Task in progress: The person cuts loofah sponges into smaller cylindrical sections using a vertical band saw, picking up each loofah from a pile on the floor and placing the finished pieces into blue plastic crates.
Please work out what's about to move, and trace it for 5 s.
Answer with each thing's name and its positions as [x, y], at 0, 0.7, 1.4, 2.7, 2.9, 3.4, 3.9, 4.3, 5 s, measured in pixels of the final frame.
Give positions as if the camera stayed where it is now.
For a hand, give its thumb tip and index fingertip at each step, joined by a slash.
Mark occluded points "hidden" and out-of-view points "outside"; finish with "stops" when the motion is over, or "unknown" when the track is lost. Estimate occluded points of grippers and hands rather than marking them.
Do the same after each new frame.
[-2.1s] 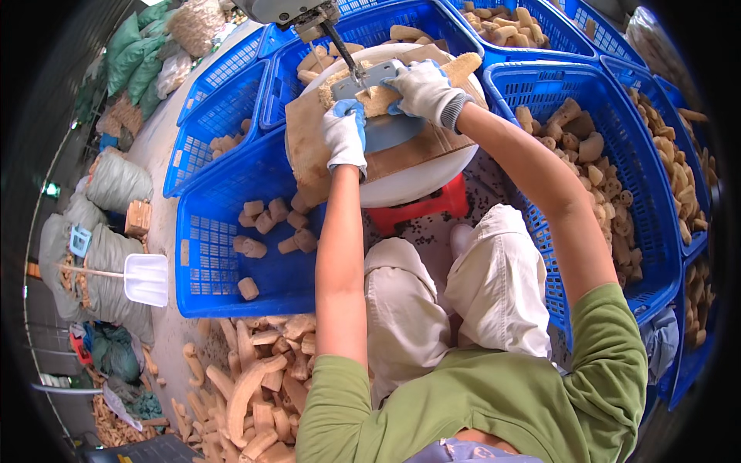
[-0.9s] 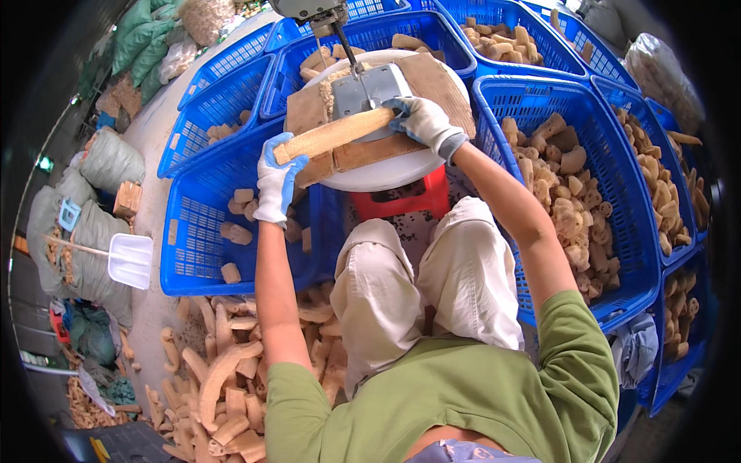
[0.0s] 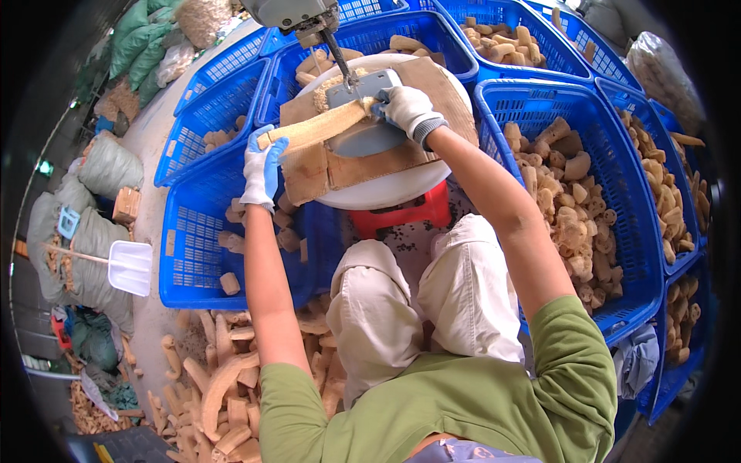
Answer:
long pale loofah: [317, 126] [411, 128] [561, 40] hidden hidden hidden hidden hidden hidden
slim medium loofah: hidden hidden hidden hidden [348, 337] [343, 359] [389, 170] [517, 123] hidden
left hand: [287, 139]/[274, 129] [357, 165]/[389, 171] [411, 159]/[422, 145] [353, 327]/[350, 324] [336, 345]/[333, 335] [334, 351]/[350, 342] [346, 197]/[340, 173] [335, 255]/[340, 241] [363, 308]/[348, 322]
right hand: [376, 109]/[381, 101] [555, 199]/[544, 185] [566, 84]/[596, 73] [562, 218]/[569, 204] [524, 208]/[523, 191] [378, 322]/[332, 304] [430, 174]/[422, 141] [535, 154]/[537, 130] [572, 252]/[583, 232]

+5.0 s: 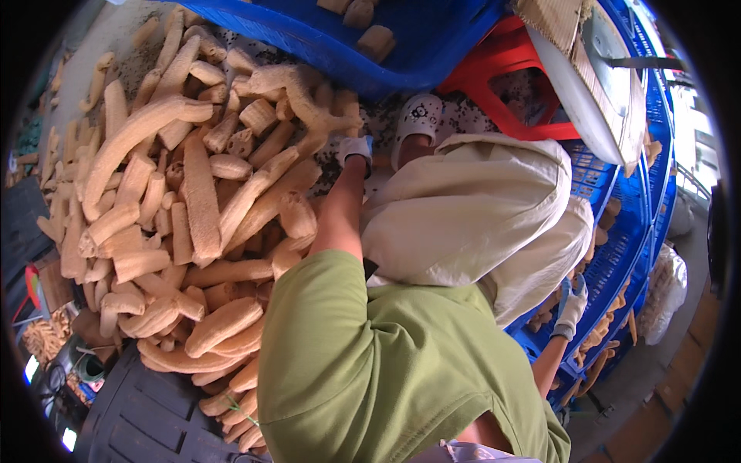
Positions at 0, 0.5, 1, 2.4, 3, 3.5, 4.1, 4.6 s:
short tapered loofah: [141, 264] [141, 264] [141, 264] [151, 254] [463, 157] [627, 126] [624, 99] [625, 91]
left hand: [368, 139]/[336, 138] [324, 143]/[308, 133] [218, 196]/[178, 204] [139, 246]/[121, 253] [441, 258]/[269, 66] [596, 117]/[607, 87] [612, 82]/[611, 79] [613, 76]/[611, 73]
right hand: [565, 283]/[578, 280] [587, 255]/[600, 241] [590, 238]/[602, 228] [593, 232]/[601, 219] [516, 255]/[639, 194] [619, 153]/[654, 119] [621, 118]/[645, 93] [623, 118]/[645, 88]

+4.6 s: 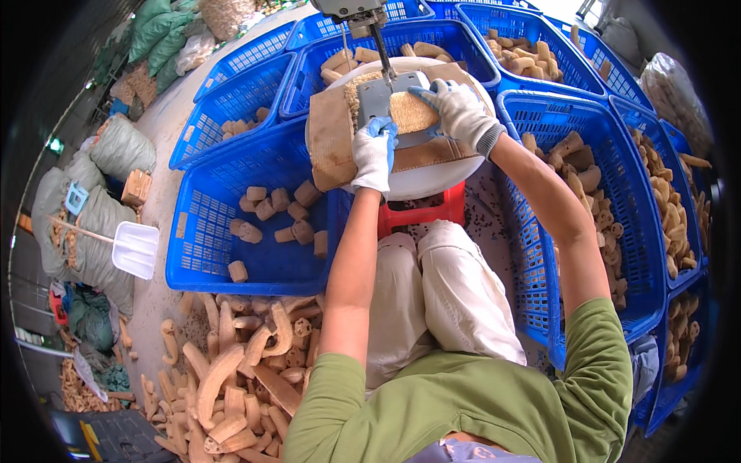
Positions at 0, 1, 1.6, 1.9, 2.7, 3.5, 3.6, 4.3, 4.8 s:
short tapered loofah: [417, 110] [412, 93] [464, 141] [502, 128] [463, 44] hidden hidden hidden hidden
straight cylindrical loofah: [277, 431] [277, 431] [277, 431] [277, 431] [277, 431] [277, 431] [277, 431] [264, 425] [260, 370]
long flattened loofah: [278, 390] [278, 390] [278, 390] [278, 390] [278, 390] [278, 390] [272, 385] [271, 369] [271, 369]
round fibrous loofah slice: hidden hidden [382, 146] [424, 172] [445, 195] hidden hidden hidden hidden
left hand: [395, 124]/[395, 121] [400, 126]/[385, 101] [387, 162]/[380, 156] [416, 187]/[415, 180] [447, 207]/[446, 191] [304, 352]/[271, 355] [282, 393]/[268, 409] [276, 427]/[272, 428] [256, 387]/[274, 367]
right hand: [436, 129]/[412, 89] [427, 103]/[412, 71] [457, 129]/[453, 132] [509, 106]/[491, 124] [508, 98]/[518, 83] [581, 219]/[583, 209] [583, 222]/[585, 212] [569, 212]/[567, 202] [485, 239]/[475, 214]

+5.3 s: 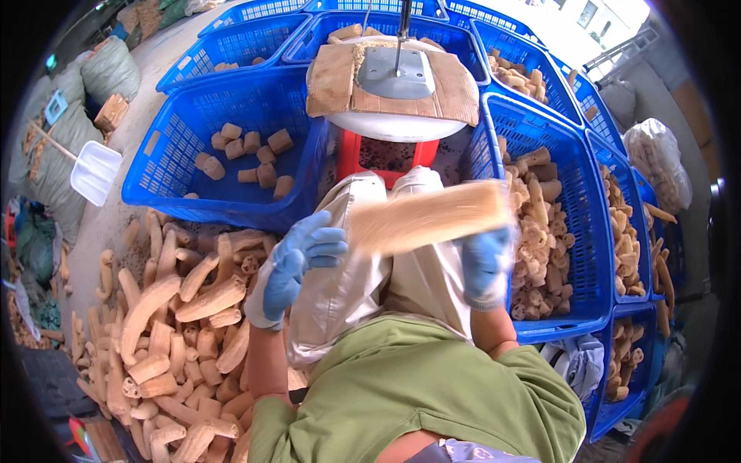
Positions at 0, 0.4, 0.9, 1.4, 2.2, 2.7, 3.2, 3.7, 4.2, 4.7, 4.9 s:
straight cylindrical loofah: [428, 218] [468, 39] hidden hidden hidden hidden hidden hidden hidden hidden hidden
thick ribbed loofah: [155, 342] [155, 342] [155, 342] [155, 344] [188, 337] [206, 221] [402, 131] [445, 117] [448, 117] [427, 107] [425, 88]
left hand: [297, 250]/[326, 219] [250, 266]/[262, 250] [204, 323]/[195, 339] [165, 321]/[150, 319] [230, 316]/[194, 296] [153, 254]/[164, 213] [276, 134]/[309, 111] [375, 137]/[364, 93] [374, 111]/[369, 86] [395, 117]/[388, 83] [389, 93]/[383, 69]
right hand: [479, 220]/[482, 194] [484, 80]/[488, 69] [491, 154]/[495, 144] [509, 193]/[511, 180] [505, 190]/[507, 177] [401, 203]/[406, 154] [466, 156]/[464, 115] [477, 162]/[497, 109] [466, 153]/[471, 101] [459, 146]/[460, 89] [453, 125]/[457, 78]

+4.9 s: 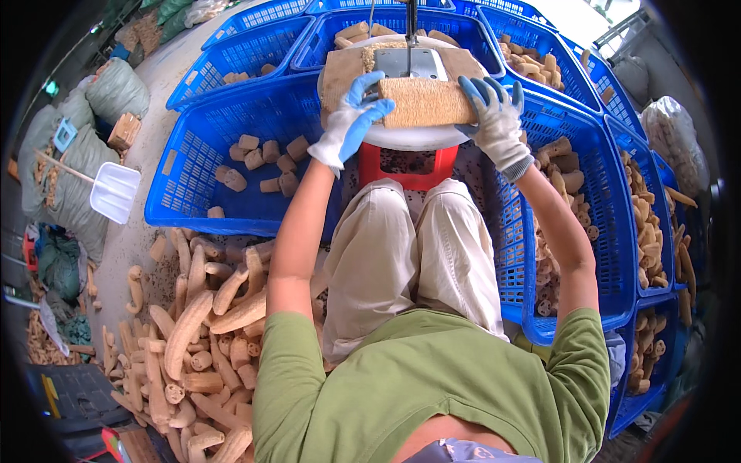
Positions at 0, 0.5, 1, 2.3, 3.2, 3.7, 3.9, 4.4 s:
thick ribbed loofah: [426, 102] [400, 87] [390, 87] [394, 68] [397, 65] [399, 60] [395, 61] [394, 58]
left hand: [392, 105]/[383, 79] [369, 83]/[363, 68] [361, 84]/[351, 66] [348, 56]/[352, 66] [359, 50]/[359, 54] [359, 46]/[363, 53] [351, 51]/[355, 58] [358, 46]/[363, 53]
right hand: [462, 125]/[459, 78] [434, 104]/[432, 66] [427, 102]/[425, 65] [417, 85]/[422, 59] [417, 78]/[425, 54] [421, 77]/[409, 43] [421, 77]/[407, 42] [417, 70]/[404, 40]

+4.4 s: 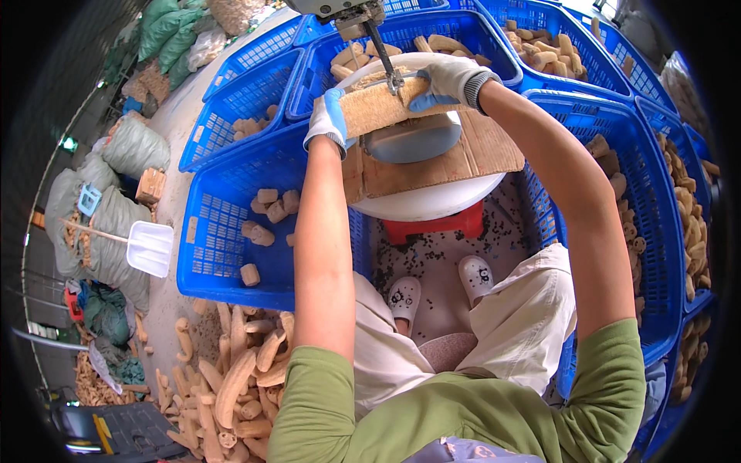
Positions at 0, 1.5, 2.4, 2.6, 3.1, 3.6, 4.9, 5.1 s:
thick ribbed loofah: [380, 105] [409, 152] [380, 141] [380, 141] [375, 134] [373, 128] [365, 112] [368, 128]
left hand: [342, 89]/[351, 93] [377, 161]/[371, 134] [355, 150]/[341, 121] [365, 142]/[351, 126] [363, 127]/[348, 119] [363, 121]/[343, 113] [347, 101]/[333, 103] [348, 122]/[338, 117]
right hand: [417, 105]/[392, 68] [452, 164]/[448, 122] [416, 145]/[425, 137] [418, 145]/[426, 139] [414, 136]/[418, 130] [412, 130]/[415, 127] [412, 115]/[411, 108] [402, 127]/[409, 115]

